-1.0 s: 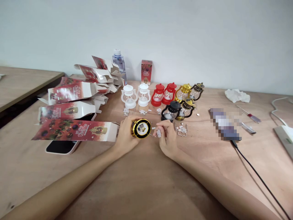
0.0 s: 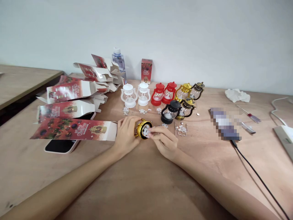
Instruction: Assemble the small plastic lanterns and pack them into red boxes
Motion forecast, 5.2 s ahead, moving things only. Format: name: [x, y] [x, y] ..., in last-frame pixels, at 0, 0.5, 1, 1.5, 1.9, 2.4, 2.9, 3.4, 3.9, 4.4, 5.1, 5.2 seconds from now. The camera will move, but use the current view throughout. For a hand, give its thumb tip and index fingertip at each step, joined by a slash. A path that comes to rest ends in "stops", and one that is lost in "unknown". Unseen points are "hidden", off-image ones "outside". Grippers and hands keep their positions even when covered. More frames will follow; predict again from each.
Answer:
gold plastic lantern: [143, 130] [141, 128] [143, 130] [143, 131] [144, 132] [144, 132] [144, 133] [144, 134] [144, 136] [144, 135] [140, 129] [139, 129]
white battery cover: [148, 130] [150, 128] [148, 131] [147, 132] [147, 132] [148, 133] [147, 133] [148, 134] [148, 136] [147, 135] [141, 129] [141, 128]
left hand: [141, 131]/[142, 121] [141, 130]/[140, 120] [142, 131]/[142, 121] [142, 132]/[143, 122] [142, 132]/[144, 124] [142, 133]/[144, 125] [143, 134]/[144, 125] [145, 133]/[144, 125] [147, 136]/[144, 126] [145, 133]/[144, 125] [139, 128]/[140, 121] [138, 128]/[140, 121]
right hand: [152, 136]/[149, 140] [156, 133]/[150, 131] [153, 136]/[146, 134] [151, 137]/[146, 136] [152, 137]/[147, 138] [153, 138]/[146, 138] [151, 135]/[148, 136] [149, 137]/[148, 139] [149, 139]/[145, 142] [153, 131]/[155, 129] [155, 128]/[152, 132] [155, 128]/[152, 131]

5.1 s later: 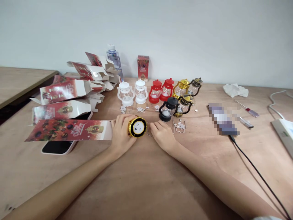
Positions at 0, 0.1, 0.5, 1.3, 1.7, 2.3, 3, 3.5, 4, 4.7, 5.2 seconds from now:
gold plastic lantern: [137, 127] [136, 127] [138, 128] [141, 135] [141, 135] [135, 127] [134, 128] [130, 129] [141, 130] [149, 136] [148, 136]
white battery cover: [139, 127] [138, 127] [141, 128] [145, 135] [144, 136] [136, 126] [134, 127] [130, 129] hidden hidden hidden
bent wire lantern handle: [149, 131] [149, 131] [149, 131] [149, 131] [149, 131] [149, 131] [147, 141] [148, 138] [173, 138] [170, 137] [170, 136]
left hand: [136, 127]/[137, 119] [136, 127]/[137, 119] [137, 129]/[139, 121] [138, 133]/[144, 126] [138, 134]/[143, 127] [138, 127]/[135, 119] [139, 129]/[135, 119] [139, 128]/[129, 119] [138, 127]/[131, 126] [148, 134]/[141, 132] [145, 134]/[142, 131]
right hand: [152, 126]/[150, 130] [152, 126]/[149, 129] [157, 125]/[158, 124] [153, 141]/[148, 144] [153, 144]/[144, 143] [156, 126]/[152, 124] [151, 145]/[149, 144] [151, 144]/[152, 149] [179, 132]/[177, 135] [175, 125]/[173, 132] [175, 125]/[173, 133]

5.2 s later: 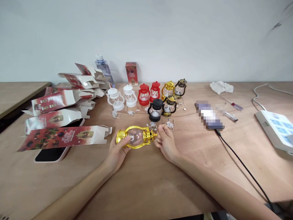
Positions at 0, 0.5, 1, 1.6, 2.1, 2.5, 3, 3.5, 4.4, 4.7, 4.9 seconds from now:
gold plastic lantern: [135, 137] [134, 139] [134, 139] [134, 139] [138, 137] [152, 141] [157, 138] [158, 134] stops
red lantern box: [65, 137] [65, 137] [65, 137] [65, 137] [65, 137] [65, 137] [95, 130] [112, 133] [104, 133] stops
left hand: [131, 135]/[130, 133] [130, 136]/[128, 134] [130, 136]/[126, 132] [132, 143]/[121, 132] [135, 140]/[125, 136] [124, 153]/[117, 127] [102, 143]/[95, 122] unknown
right hand: [159, 125]/[161, 132] [159, 125]/[160, 131] [160, 127]/[162, 132] [160, 122]/[161, 130] [153, 137]/[154, 123] [152, 138]/[157, 129] [148, 139]/[156, 121] [128, 155]/[126, 143] [133, 140]/[122, 131] [133, 142]/[118, 128] [132, 143]/[119, 122]

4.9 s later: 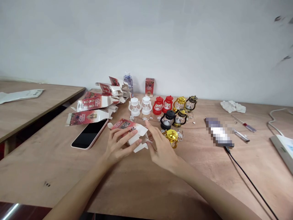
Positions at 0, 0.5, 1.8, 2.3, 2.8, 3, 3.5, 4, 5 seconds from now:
gold plastic lantern: [172, 138] [172, 138] [172, 138] [172, 138] [172, 138] [172, 138] [176, 139] [164, 126] [149, 136]
red lantern box: [128, 133] [128, 138] [126, 143] [130, 146] [133, 140] [136, 141] [148, 139] [148, 141] hidden
left hand: [135, 140]/[139, 141] [137, 148]/[133, 141] [140, 149]/[134, 152] [140, 153]/[134, 142] [133, 139]/[124, 119] [139, 142]/[127, 123] [147, 153]/[137, 137] [149, 153]/[136, 138] unknown
right hand: [149, 142]/[144, 122] [145, 144]/[141, 134] [137, 149]/[143, 141] [135, 161]/[136, 135] [136, 160]/[128, 155] [150, 157]/[144, 155] [173, 145]/[178, 134] [163, 126]/[169, 107] [153, 139]/[150, 139]

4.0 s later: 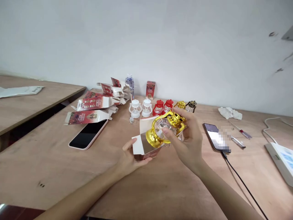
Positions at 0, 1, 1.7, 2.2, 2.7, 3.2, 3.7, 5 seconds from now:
gold plastic lantern: [165, 129] [149, 139] hidden hidden hidden hidden hidden hidden
red lantern box: [147, 143] hidden [150, 148] [148, 148] [148, 147] [148, 149] [170, 68] [159, 91]
right hand: [163, 129]/[170, 111] [153, 142]/[150, 142] [146, 141]/[149, 111] [147, 143]/[137, 138] [144, 160]/[140, 134] [140, 159]/[137, 129] [168, 75]/[173, 53] [168, 121]/[164, 115]

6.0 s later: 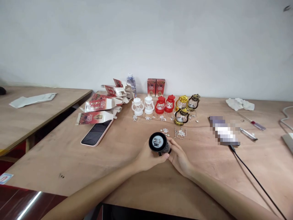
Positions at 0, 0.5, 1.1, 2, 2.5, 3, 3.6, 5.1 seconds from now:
black plastic lantern: [159, 144] [166, 147] [146, 130] [150, 131] stops
left hand: [168, 155]/[165, 135] [170, 161]/[170, 143] [153, 132]/[152, 123] [154, 133]/[153, 123] [153, 133]/[153, 124] stops
right hand: [168, 143]/[163, 139] [159, 159]/[158, 145] [170, 139]/[164, 132] [168, 137]/[162, 135] [166, 136]/[164, 136] [167, 134]/[168, 137] [158, 131]/[152, 133] [153, 131]/[152, 131]

